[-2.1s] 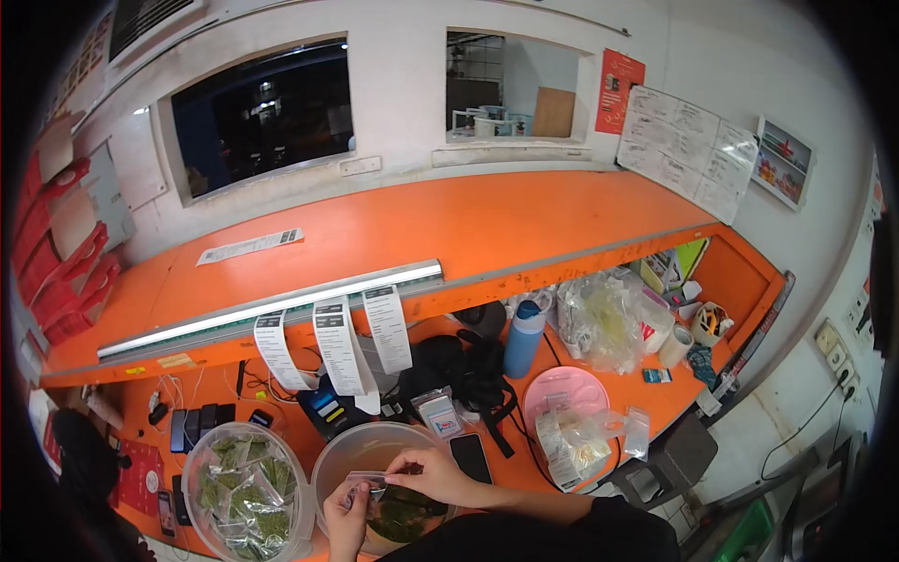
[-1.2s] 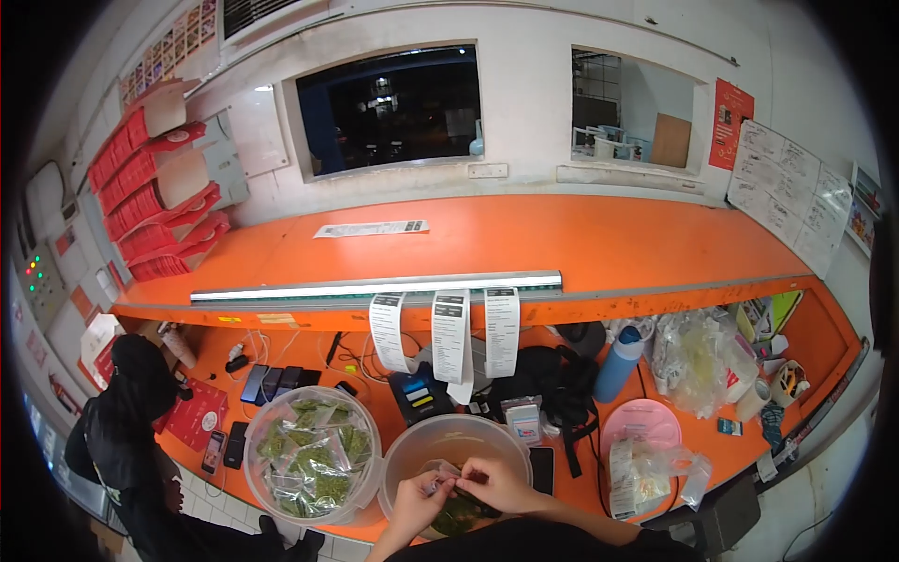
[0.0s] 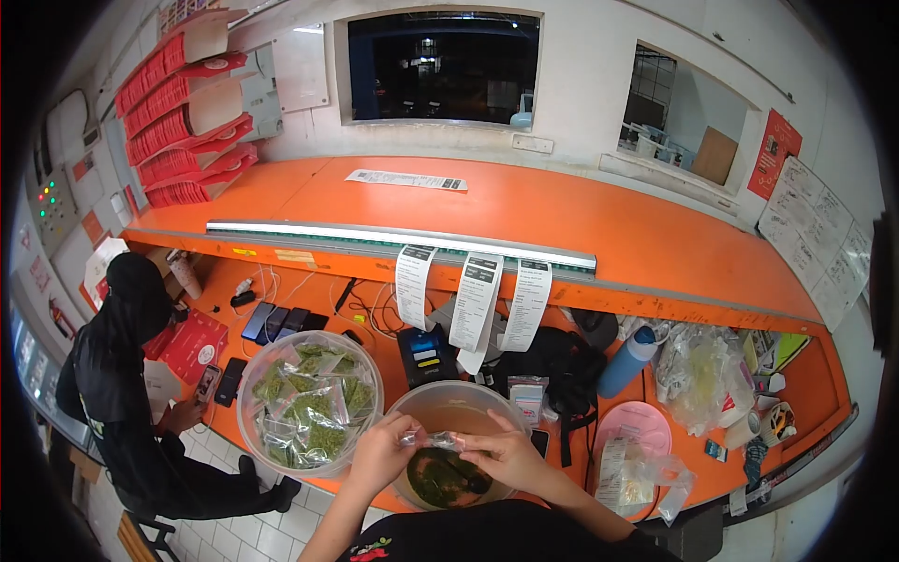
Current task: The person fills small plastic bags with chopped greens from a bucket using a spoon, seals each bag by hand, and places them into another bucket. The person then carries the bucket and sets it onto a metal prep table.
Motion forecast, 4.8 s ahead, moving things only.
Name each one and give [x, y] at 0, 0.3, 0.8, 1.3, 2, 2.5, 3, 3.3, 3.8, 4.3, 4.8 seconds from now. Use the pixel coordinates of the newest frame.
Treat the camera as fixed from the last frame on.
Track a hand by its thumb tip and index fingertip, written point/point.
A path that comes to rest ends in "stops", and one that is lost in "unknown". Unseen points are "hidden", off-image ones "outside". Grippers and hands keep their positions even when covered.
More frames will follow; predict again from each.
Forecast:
black long-handled spoon: [464, 478] [464, 478] [470, 478] [473, 478] [442, 474] [419, 470] [460, 436] [487, 424] [466, 459] [464, 463] [463, 466]
small clear zip bag: [441, 441] [441, 445] [425, 466] [345, 477] [335, 475] [345, 470] [357, 465] [388, 447] [411, 434] [428, 440] [428, 439]
bunch of empty clear zip bags: [410, 438] [414, 443] [400, 462] [320, 481] [312, 478] [322, 476] [335, 472] [366, 458] [398, 444] [409, 449] [401, 441]
left hand: [416, 441]/[422, 433] [421, 449]/[425, 440] [427, 481]/[426, 457] [360, 497]/[343, 460] [345, 486]/[328, 458] [358, 485]/[338, 455] [370, 479]/[347, 447] [401, 464]/[382, 434] [431, 444]/[406, 421] [440, 455]/[409, 421] [422, 428]/[427, 424]
right hand: [466, 455]/[460, 445] [464, 464]/[452, 448] [445, 478]/[429, 461] [443, 470]/[449, 459] [426, 463]/[418, 459] [410, 468]/[415, 470] [453, 428]/[444, 434] [496, 412]/[480, 415] [467, 469]/[451, 450] [442, 462]/[435, 448] [443, 446]/[446, 440]

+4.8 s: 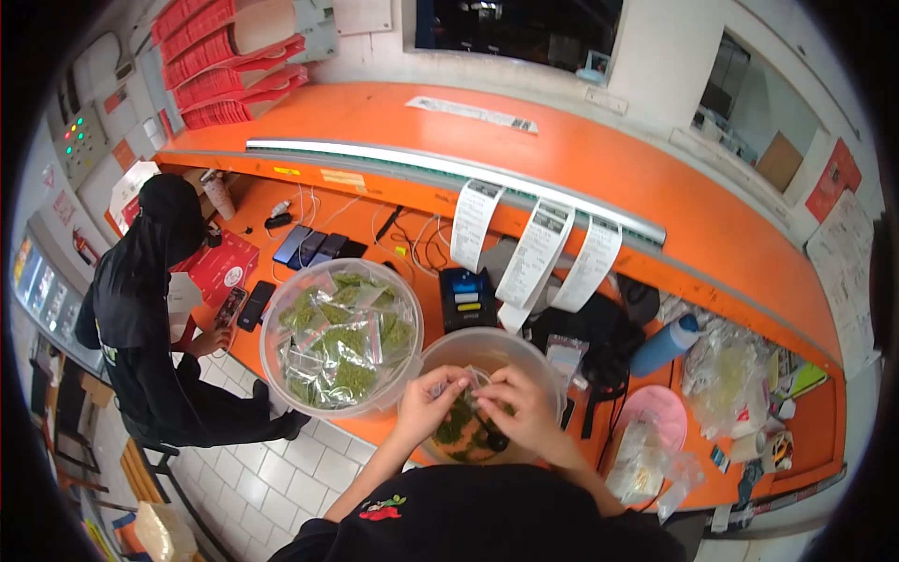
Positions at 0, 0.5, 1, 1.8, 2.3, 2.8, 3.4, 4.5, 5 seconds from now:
small clear zip bag: [466, 393] [474, 395] [486, 408] [486, 409] [487, 409] [449, 396] [471, 397] [481, 402] [474, 411]
bunch of empty clear zip bags: [437, 391] [444, 391] [454, 400] [456, 399] [457, 400] [422, 395] [445, 398] [438, 395] [452, 413]
left hand: [462, 380]/[467, 376] [468, 383]/[473, 380] [476, 399]/[479, 398] [480, 398]/[480, 398] [480, 395]/[482, 399] [369, 376]/[428, 370] [400, 382]/[455, 378] [466, 385]/[470, 384] [476, 410]/[471, 400]
right hand: [482, 403]/[486, 397] [494, 391]/[497, 387] [558, 385]/[582, 339] [555, 373]/[584, 341] [547, 372]/[605, 334] [510, 394]/[555, 342] unknown

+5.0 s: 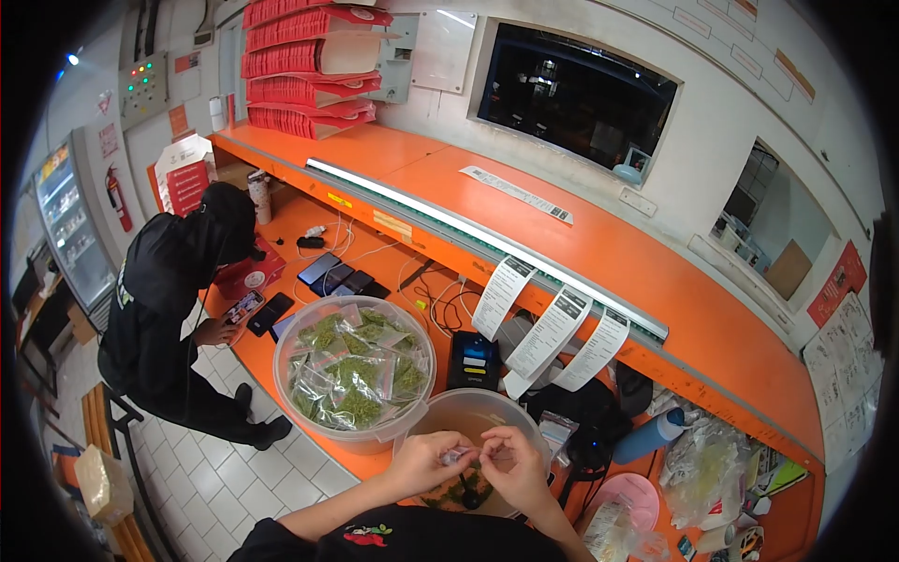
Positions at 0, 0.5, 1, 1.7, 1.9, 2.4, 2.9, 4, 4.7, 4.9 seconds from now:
small clear zip bag: [471, 458] [361, 377] hidden hidden hidden hidden hidden hidden hidden hidden
small clear zip bag: hidden [498, 424] [464, 435] [458, 451] [455, 451] [456, 460] [453, 463] [469, 456] [469, 456] [470, 448]
left hand: [472, 457]/[469, 448] [363, 382]/[355, 363] [475, 438]/[474, 420] [459, 436]/[467, 449] [456, 442]/[462, 446] [457, 446]/[470, 457] [455, 463]/[455, 465] [452, 465]/[446, 456] [443, 464]/[446, 453] [431, 452]/[435, 434]
right hand: [481, 454]/[486, 434] [504, 440]/[513, 423] [463, 452]/[466, 445] [447, 469]/[446, 460] [455, 472]/[458, 462] [451, 487]/[451, 471] [460, 471]/[462, 463] [478, 456]/[491, 465] [489, 457]/[493, 452] [489, 469]/[486, 456]

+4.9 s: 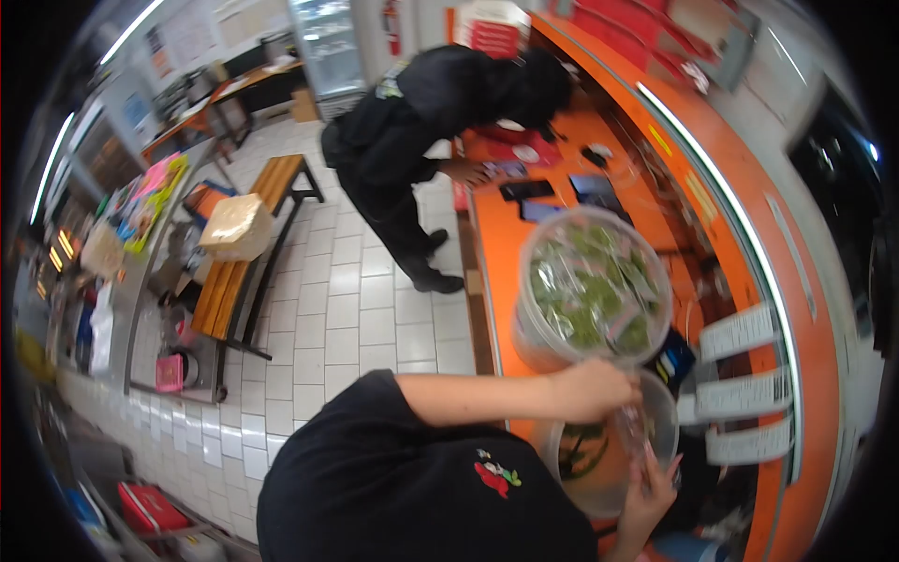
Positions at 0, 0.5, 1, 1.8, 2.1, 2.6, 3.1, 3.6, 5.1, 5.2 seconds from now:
black long-handled spoon: hidden [626, 427] [584, 403] [554, 450] [568, 425] [610, 431] [677, 468] [654, 487] [584, 456] [584, 456]
small clear zip bag: [639, 436] [589, 403] [515, 348] [537, 361] [536, 360] [550, 368] [611, 407] [623, 413] [622, 450] [619, 453]
bunch of empty clear zip bags: hidden [586, 371] [520, 324] [546, 336] [546, 336] [556, 346] [612, 391] [618, 402] [620, 424] [620, 429]
left hand: [609, 412]/[627, 401] [585, 416]/[611, 396] [533, 360]/[547, 330] [561, 368]/[569, 338] [558, 369]/[568, 341] [569, 376]/[579, 349] [620, 420]/[632, 392] [628, 428]/[639, 398] [641, 444]/[646, 437] [637, 448]/[643, 444]
right hand: [635, 465]/[641, 453] [657, 419]/[653, 416] [590, 414]/[594, 403] [562, 446]/[563, 439] [567, 424]/[564, 434] [631, 422]/[626, 425] [709, 477]/[705, 475] [667, 490]/[683, 485] [658, 458]/[663, 458] [651, 457]/[656, 455]

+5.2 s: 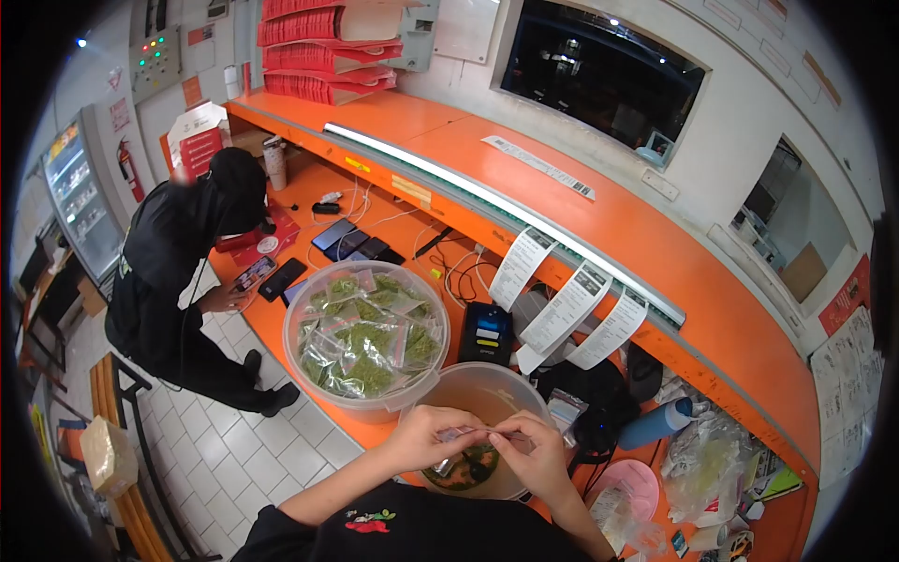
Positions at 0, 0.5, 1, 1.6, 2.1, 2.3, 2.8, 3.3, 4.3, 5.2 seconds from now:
black long-handled spoon: [471, 462] [471, 462] [471, 462] [471, 462] [471, 462] [471, 462] [471, 462] [471, 462] [471, 462] [437, 419]
small clear zip bag: [482, 443] [372, 354] stops
small clear zip bag: hidden [534, 425] [459, 420] [466, 411] [479, 415] [474, 416] [473, 417] [487, 428] [419, 431] [371, 449]
bunch of empty clear zip bags: [449, 436] [449, 420] [448, 404] [455, 428] [444, 418] [449, 425] [455, 430] [465, 433] [397, 422] [348, 445]
left hand: [478, 438]/[483, 430] [364, 354]/[374, 331] [474, 400]/[474, 393] [470, 408]/[480, 414] [470, 414]/[467, 402] [477, 431]/[477, 428] [480, 434]/[478, 431] [479, 425]/[494, 409] [417, 440]/[424, 419] [375, 476]/[370, 435]
right hand: [496, 435]/[499, 431] [535, 419]/[540, 419] [456, 441]/[454, 435] [473, 446]/[477, 433] [498, 426]/[505, 428] [482, 437]/[490, 435] [485, 438]/[490, 438] [510, 426]/[522, 429] [468, 401]/[465, 397] [446, 427]/[437, 421]

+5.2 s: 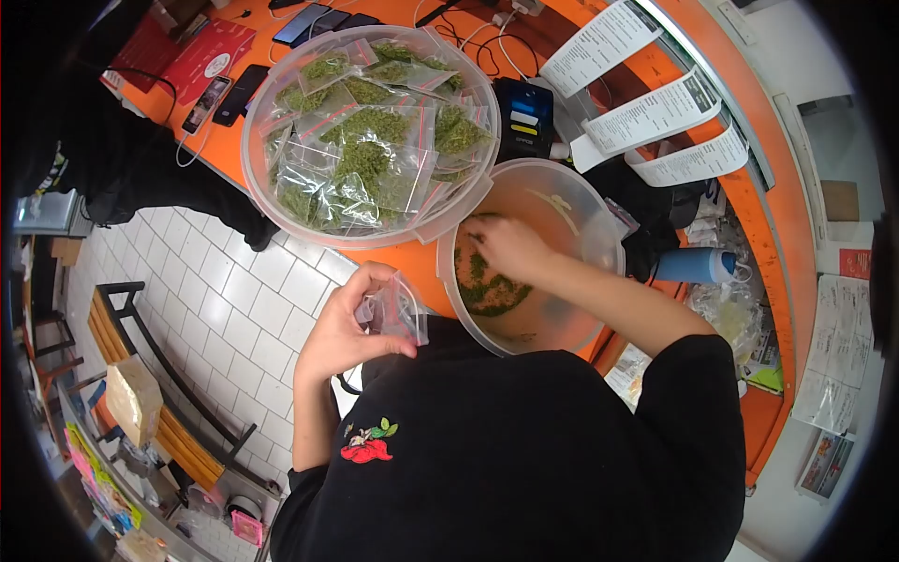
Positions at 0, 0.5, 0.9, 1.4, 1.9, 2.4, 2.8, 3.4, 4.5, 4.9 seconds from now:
black long-handled spoon: [475, 236] [487, 229] [498, 262] [519, 290] [513, 303] [502, 274] [574, 282] [655, 305] [592, 316] [569, 319]
small clear zip bag: [405, 311] [432, 290] [461, 282] [471, 324] [478, 361] [467, 362] [457, 318] [527, 282] [585, 259] [592, 291]
bunch of empty clear zip bags: [371, 312] [411, 300] [443, 292] [451, 334] [460, 366] [453, 368] [441, 324] [498, 290] [531, 252] [544, 255]
left hand: [417, 352]/[399, 288] [450, 320]/[424, 277] [471, 303]/[460, 272] [480, 347]/[478, 320] [487, 373]/[488, 343] [483, 373]/[481, 331] [475, 334]/[469, 300] [536, 314]/[528, 269] [552, 284]/[545, 243] [584, 258]/[586, 255]
right hand: [486, 245]/[471, 236] [493, 238]/[487, 231] [502, 260]/[495, 250] [515, 298]/[503, 284] [516, 310]/[512, 299] [479, 279]/[485, 282] [587, 280]/[580, 283] [681, 306]/[670, 313] [633, 286]/[637, 281] [628, 287]/[640, 276]

